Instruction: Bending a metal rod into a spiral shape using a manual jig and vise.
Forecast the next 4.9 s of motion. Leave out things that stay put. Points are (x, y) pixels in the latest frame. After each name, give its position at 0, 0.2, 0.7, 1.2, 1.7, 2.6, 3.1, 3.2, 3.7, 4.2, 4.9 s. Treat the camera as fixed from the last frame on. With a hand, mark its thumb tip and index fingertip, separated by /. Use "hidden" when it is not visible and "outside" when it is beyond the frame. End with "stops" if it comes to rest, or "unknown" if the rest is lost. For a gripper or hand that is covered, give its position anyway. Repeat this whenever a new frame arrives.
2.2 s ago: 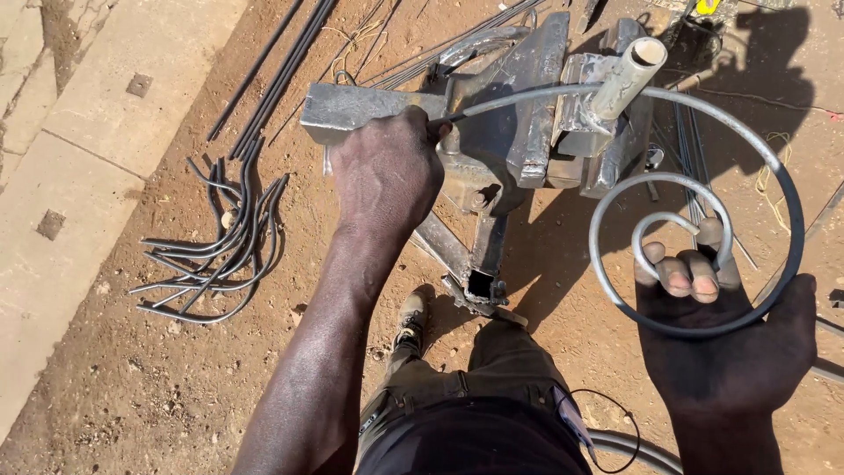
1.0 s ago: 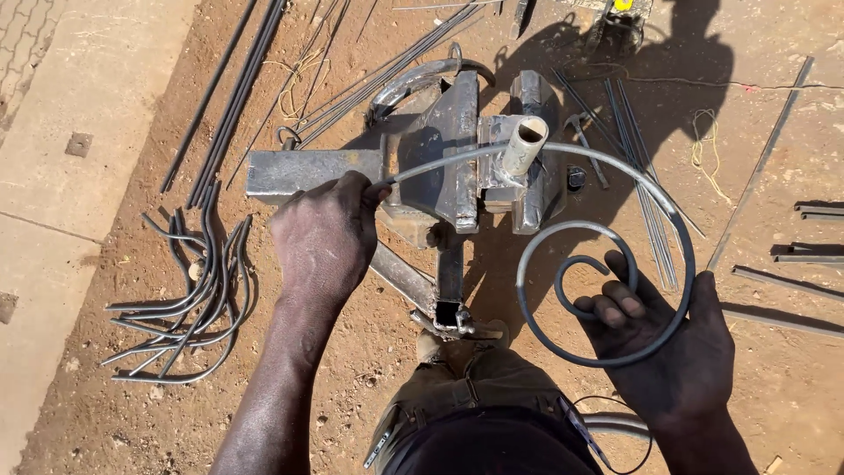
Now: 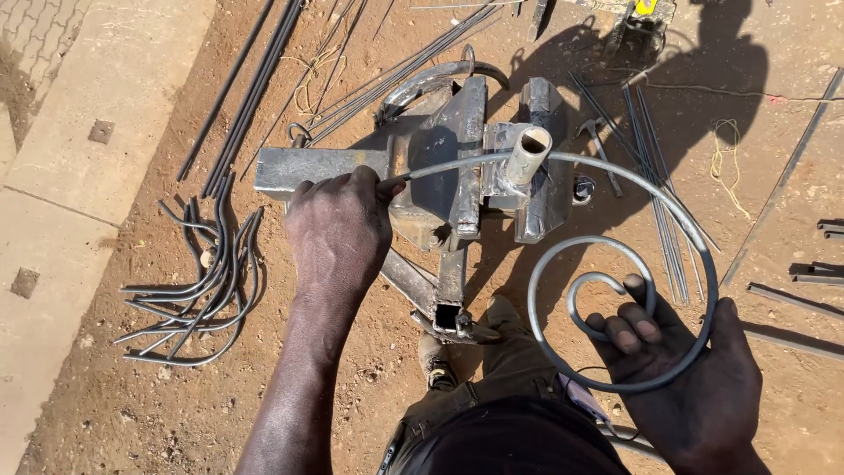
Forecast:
spiral metal rod: (588, 239) (585, 238) (588, 237) (598, 248) (600, 245) (602, 247) (605, 243) (605, 240) (609, 244) (386, 245) (345, 282)
left hand: (396, 182)/(369, 203) (395, 181)/(373, 204) (395, 183)/(370, 209) (410, 169)/(387, 188) (416, 169)/(392, 187) (429, 165)/(397, 182) (434, 168)/(407, 182) (432, 167)/(408, 182) (429, 168)/(403, 185) (323, 232)/(333, 159) (266, 246)/(329, 229)
right hand: (723, 290)/(634, 286) (727, 290)/(629, 278) (722, 286)/(625, 278) (729, 303)/(630, 293) (727, 292)/(636, 286) (738, 307)/(638, 296) (743, 296)/(648, 287) (742, 294)/(649, 285) (757, 302)/(644, 290) (409, 352)/(416, 350) (390, 305)/(358, 303)

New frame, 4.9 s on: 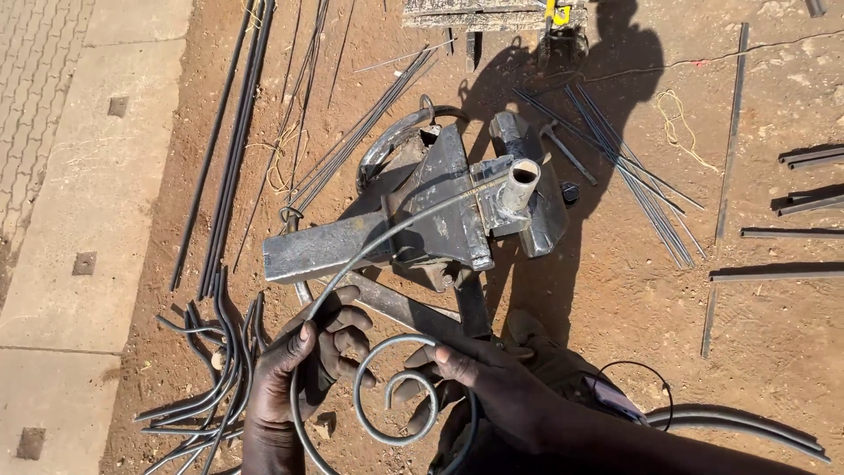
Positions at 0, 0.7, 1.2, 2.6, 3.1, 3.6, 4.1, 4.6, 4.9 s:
spiral metal rod: (389, 342) (370, 329) (348, 323) (393, 344) (354, 317) (343, 313) (339, 302) (347, 314) (365, 329)
left hand: (311, 330)/(357, 296) (294, 298)/(341, 303) (283, 285)/(321, 304) (309, 314)/(322, 347) (290, 268)/(306, 295) (284, 263)/(299, 291) (290, 246)/(298, 269) (289, 262)/(299, 281) (298, 282)/(306, 308)
right hand: (437, 351)/(404, 359) (420, 341)/(387, 353) (403, 339)/(371, 350) (443, 345)/(412, 367) (399, 331)/(369, 341) (387, 330)/(358, 341) (391, 320)/(360, 329) (400, 329)/(368, 339) (418, 337)/(389, 352)

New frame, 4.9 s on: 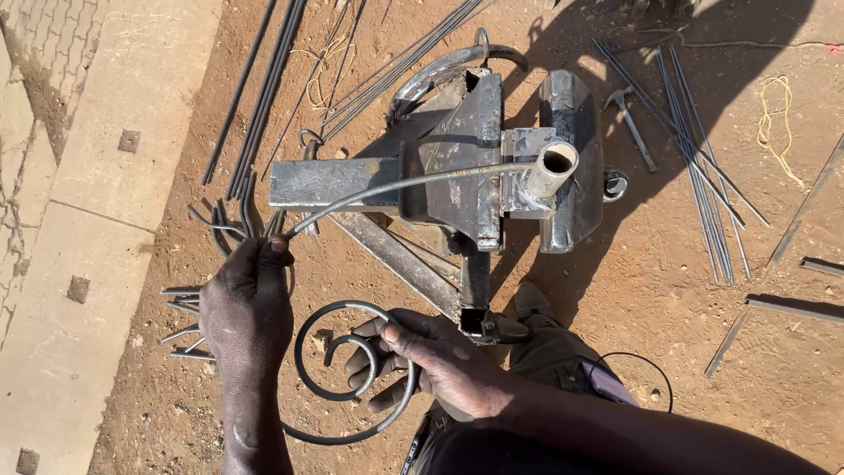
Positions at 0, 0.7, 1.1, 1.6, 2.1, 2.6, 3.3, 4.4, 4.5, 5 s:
spiral metal rod: (338, 305) (363, 319) (361, 322) (342, 301) (374, 286) (383, 293) (412, 303) (417, 287) (420, 289) (430, 294)
left hand: (277, 240)/(284, 266) (281, 263)/(287, 297) (286, 268)/(287, 307) (283, 237)/(293, 264) (330, 213)/(337, 233) (333, 221)/(340, 247) (343, 245)/(349, 264) (349, 234)/(366, 244) (352, 237)/(368, 251) (362, 242)/(376, 256)
right hand: (388, 331)/(357, 335) (414, 338)/(379, 349) (410, 339)/(376, 353) (390, 328)/(358, 333) (423, 316)/(393, 318) (435, 321)/(403, 327) (472, 325)/(431, 333) (473, 319)/(434, 322) (476, 321)/(439, 324) (494, 323)/(451, 327)

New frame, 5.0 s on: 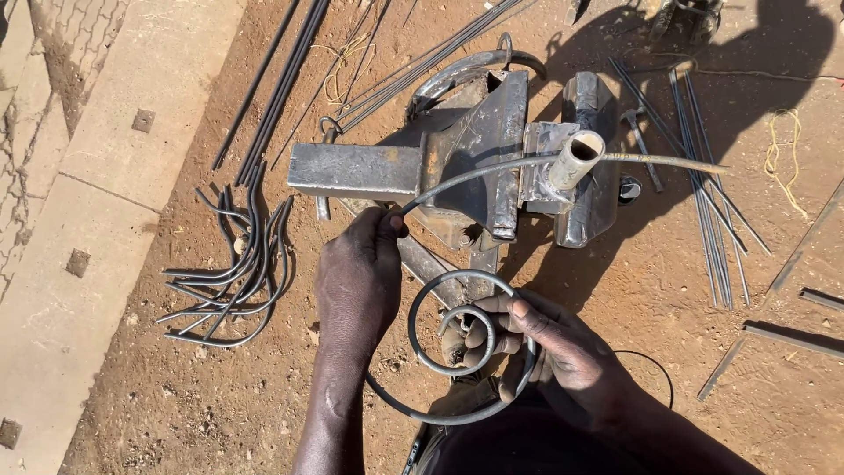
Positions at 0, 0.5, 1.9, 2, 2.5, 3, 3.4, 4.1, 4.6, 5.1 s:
spiral metal rod: (454, 273) (480, 278) (478, 260) (480, 261) (496, 263) (496, 267) (494, 257) (497, 232) (508, 236) (527, 244)
left hand: (392, 217)/(402, 234) (396, 250)/(410, 245) (394, 226)/(423, 228) (394, 230)/(422, 232) (402, 250)/(427, 248) (401, 254)/(429, 247) (397, 244)/(425, 237) (420, 184)/(448, 190) (426, 185)/(453, 197) (432, 215)/(457, 218)
right hand: (515, 303)/(470, 308) (547, 303)/(503, 316) (548, 305)/(504, 299) (547, 302)/(501, 298) (570, 297)/(522, 308) (570, 299)/(520, 313) (561, 285)/(503, 288) (567, 286)/(499, 265) (577, 291)/(517, 266) (593, 279)/(538, 268)

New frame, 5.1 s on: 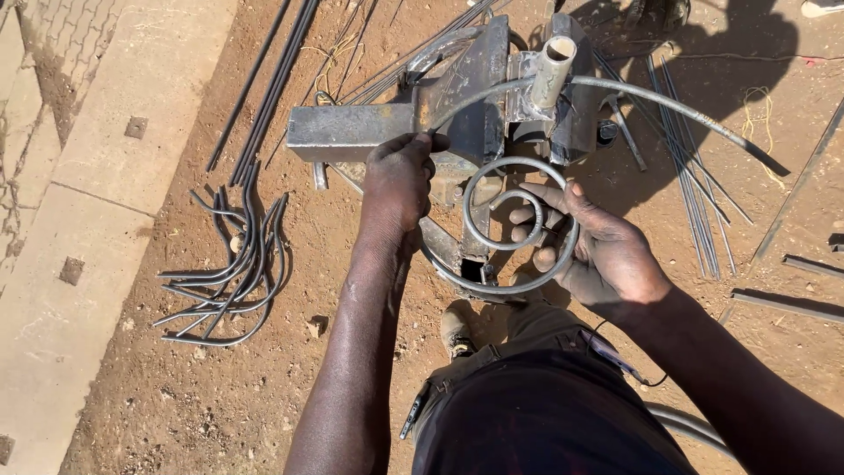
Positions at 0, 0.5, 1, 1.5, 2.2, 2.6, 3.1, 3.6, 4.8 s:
spiral metal rod: (510, 160) (516, 159) (522, 166) (516, 154) (527, 157) (531, 154) (543, 148) (533, 154) (551, 154)
left hand: (424, 138)/(447, 142) (420, 159)/(443, 153) (425, 172)/(444, 164) (433, 121)/(457, 131) (447, 122)/(463, 134) (438, 141)/(461, 140) (438, 161)/(447, 156) (440, 147)/(458, 141) (458, 148)/(469, 139)
right hand: (570, 182)/(522, 185) (582, 177)/(536, 187) (584, 181)/(540, 198) (581, 192)/(526, 193) (590, 198)/(539, 194) (602, 181)/(548, 186) (612, 173)/(563, 182) (581, 216)/(541, 199) (615, 179)/(563, 200)

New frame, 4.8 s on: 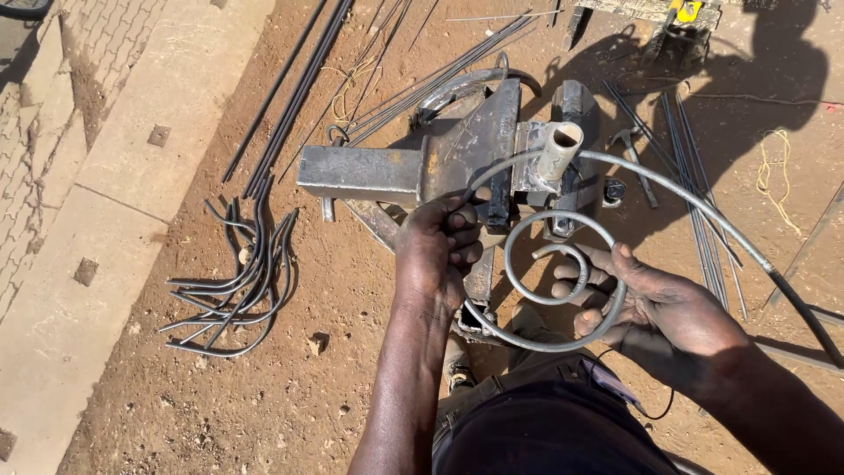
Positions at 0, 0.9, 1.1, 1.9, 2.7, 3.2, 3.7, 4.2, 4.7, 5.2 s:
spiral metal rod: (554, 214) (398, 198) (340, 219) (351, 226) (298, 166) (258, 161) (250, 169) (252, 206) (281, 198) (274, 188)
left hand: (461, 203)/(472, 195) (211, 176)/(274, 168) (159, 182)/(224, 183) (256, 216)/(278, 209) (197, 252)/(213, 221) (211, 233)/(230, 239) (206, 231)/(228, 243) (188, 260)/(220, 278) (177, 270)/(218, 280) (186, 303)/(250, 289)
right hand: (617, 245)/(565, 255) (507, 254)/(471, 251) (532, 289)/(526, 287) (471, 264)/(468, 253) (432, 254)/(430, 266) (387, 276)/(350, 285) (400, 266)/(392, 313) (432, 270)/(420, 323) (403, 212)/(390, 219) (394, 199)/(382, 216)

